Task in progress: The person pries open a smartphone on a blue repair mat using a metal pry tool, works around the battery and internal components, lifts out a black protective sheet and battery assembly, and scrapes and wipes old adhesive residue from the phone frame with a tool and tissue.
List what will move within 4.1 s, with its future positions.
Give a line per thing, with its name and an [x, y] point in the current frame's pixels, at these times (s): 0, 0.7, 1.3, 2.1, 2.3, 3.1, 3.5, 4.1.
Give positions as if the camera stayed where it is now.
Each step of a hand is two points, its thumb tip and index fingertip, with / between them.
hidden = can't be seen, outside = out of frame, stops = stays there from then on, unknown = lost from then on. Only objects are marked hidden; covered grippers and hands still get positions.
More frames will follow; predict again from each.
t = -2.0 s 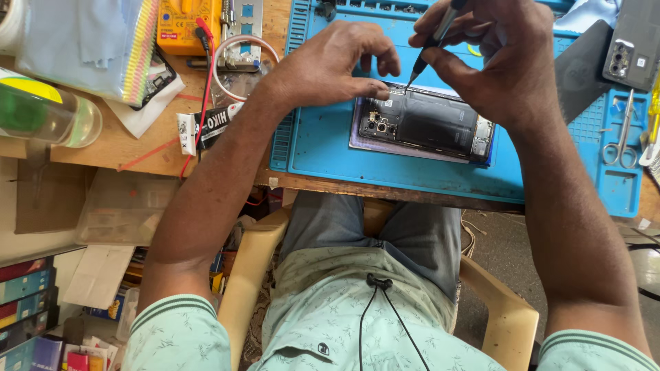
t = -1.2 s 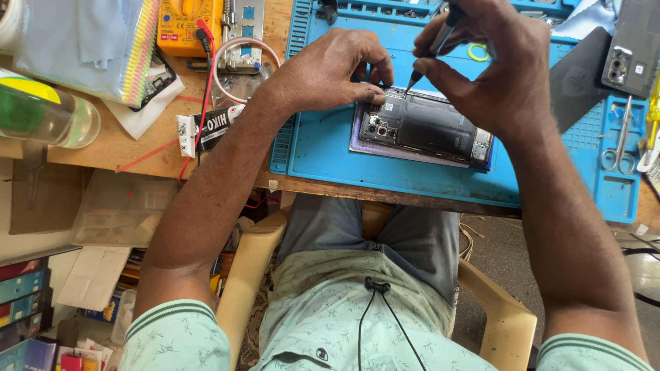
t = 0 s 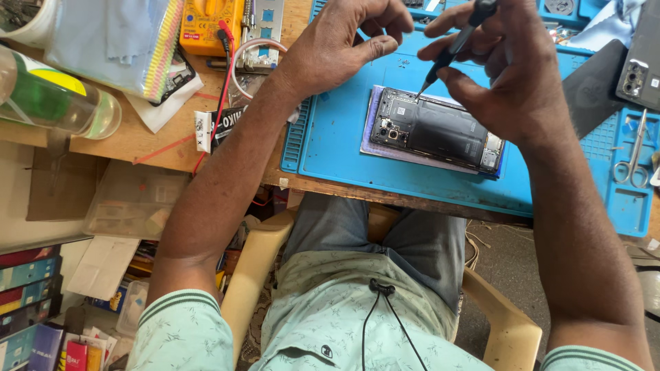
black and silver precision screwdriver: [457, 43] [482, 26] [502, 45] [494, 59] [493, 72] [491, 139] [459, 139] [441, 133]
left hand: [398, 43]/[409, 28] [406, 101]/[407, 95] [407, 97]/[407, 91] [369, 157]/[390, 69] [373, 152]/[396, 75] [381, 162]/[397, 83] stops
right hand: [444, 69]/outside [486, 33]/[516, 9] [517, 23]/[522, 27] [494, 53]/[495, 46] [532, 48]/[542, 36] [474, 145]/[564, 110] [441, 146]/[505, 110] [427, 140]/[467, 101]

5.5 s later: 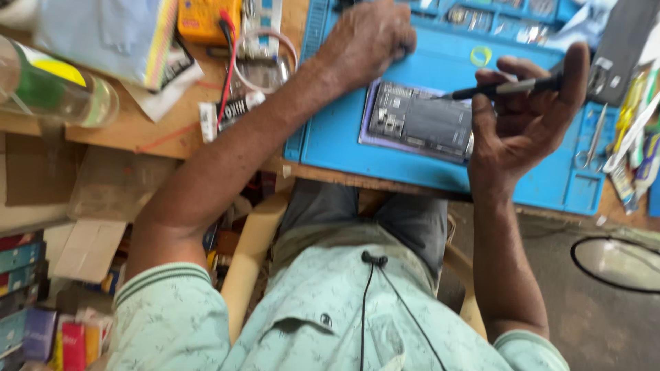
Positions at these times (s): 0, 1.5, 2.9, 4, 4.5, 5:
black and silver precision screwdriver: [502, 89] [442, 116] [450, 115] [529, 113] [504, 107] [504, 107]
left hand: [413, 42]/[413, 48] [377, 151]/[402, 74] [372, 143]/[396, 79] [359, 135]/[381, 80] stops
right hand: [481, 105]/[575, 74] [427, 127]/[470, 80] [428, 120]/[484, 71] [499, 115]/[521, 93] [610, 131]/[624, 115] [630, 112]/[655, 105]

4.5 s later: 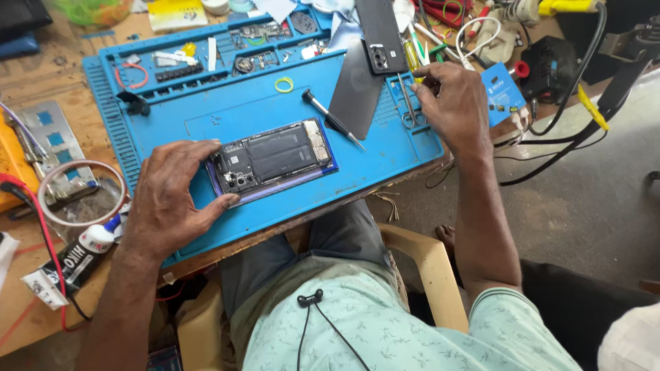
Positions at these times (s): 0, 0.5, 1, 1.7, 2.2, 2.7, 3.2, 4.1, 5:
perforated steel tweezers: hidden hidden [431, 103] [286, 169] [282, 170] [278, 171] [278, 170] [284, 165] [254, 102]
left hand: [234, 202]/[216, 145] [235, 201]/[216, 143] [253, 198]/[225, 141] stops
right hand: [419, 86]/[419, 71] [424, 65]/[435, 53] [413, 82]/[408, 73] [301, 170]/[291, 166] [297, 172]/[285, 166] [291, 172]/[283, 166] [291, 171]/[282, 167] [291, 164]/[291, 154] [248, 107]/[248, 100]

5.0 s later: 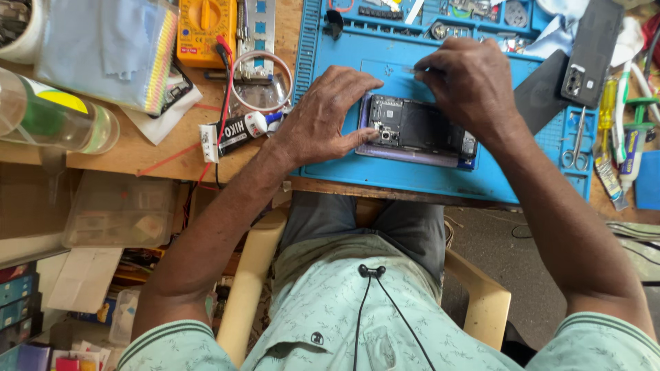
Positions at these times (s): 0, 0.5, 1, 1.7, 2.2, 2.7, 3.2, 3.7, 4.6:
perforated steel tweezers: [425, 70] [423, 102] [420, 103] [418, 96] [416, 90] [563, 124] stops
long flat metal pry tool: hidden hidden hidden hidden hidden hidden hidden [595, 145] [554, 178]
left hand: [376, 140]/[379, 83] [374, 158]/[384, 86] [374, 159]/[384, 87] [376, 160]/[385, 88] [373, 156]/[382, 87] [354, 154]/[367, 89] [345, 154]/[360, 90] [343, 157]/[357, 91] [372, 158]/[382, 87]
right hand: [414, 73]/[417, 66] [426, 104]/[422, 99] [423, 106]/[422, 102] [432, 95]/[438, 105] [424, 93]/[422, 88] [612, 99]/[620, 86] [642, 149]/[645, 134] [591, 152]/[595, 140] [498, 159]/[513, 152]

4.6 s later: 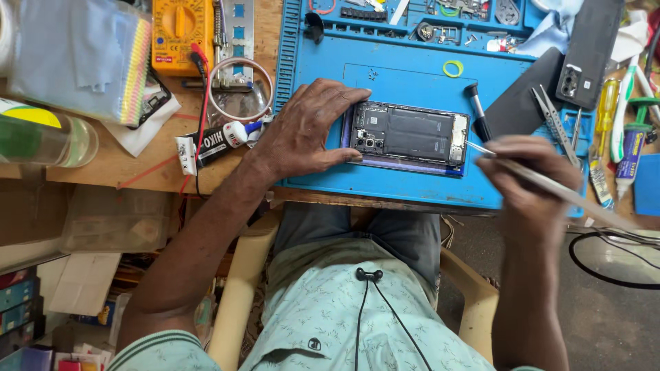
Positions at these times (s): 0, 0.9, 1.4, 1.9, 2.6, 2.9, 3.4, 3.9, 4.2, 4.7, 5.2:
long flat metal pry tool: [547, 184] [463, 136] [453, 146] [424, 166] [424, 168] [434, 165] [439, 156] [462, 134] [477, 101] [476, 63] [465, 66]
right hand: [490, 164]/[504, 157] [410, 118]/[413, 110] [403, 121]/[408, 113] [391, 144]/[400, 123] [403, 144]/[398, 126] [400, 136]/[403, 122] [401, 133]/[404, 116] [410, 120]/[409, 108] [417, 116]/[412, 103] [418, 103]/[415, 93] [415, 103]/[411, 91]

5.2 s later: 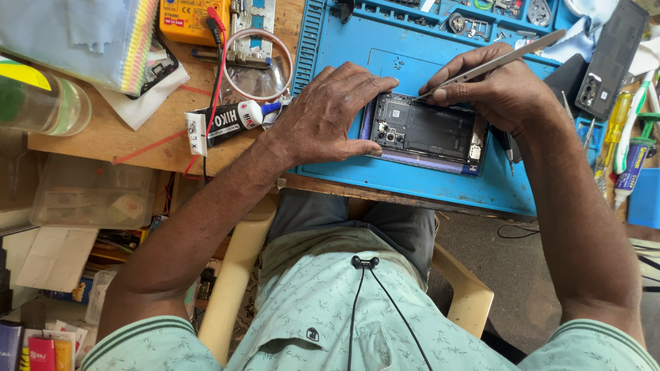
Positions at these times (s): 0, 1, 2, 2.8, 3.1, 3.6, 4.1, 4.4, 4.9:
long flat metal pry tool: [491, 64] [490, 61] [487, 46] [478, 50] [471, 48] [473, 49] [473, 48] [471, 50] [477, 60]
right hand: [434, 97]/[431, 84] [436, 94]/[433, 79] [433, 83]/[435, 76] [427, 90]/[430, 78] [429, 82]/[431, 73] [430, 83]/[430, 75] [426, 83]/[432, 77] [427, 76]/[433, 72] [428, 85]/[437, 80]

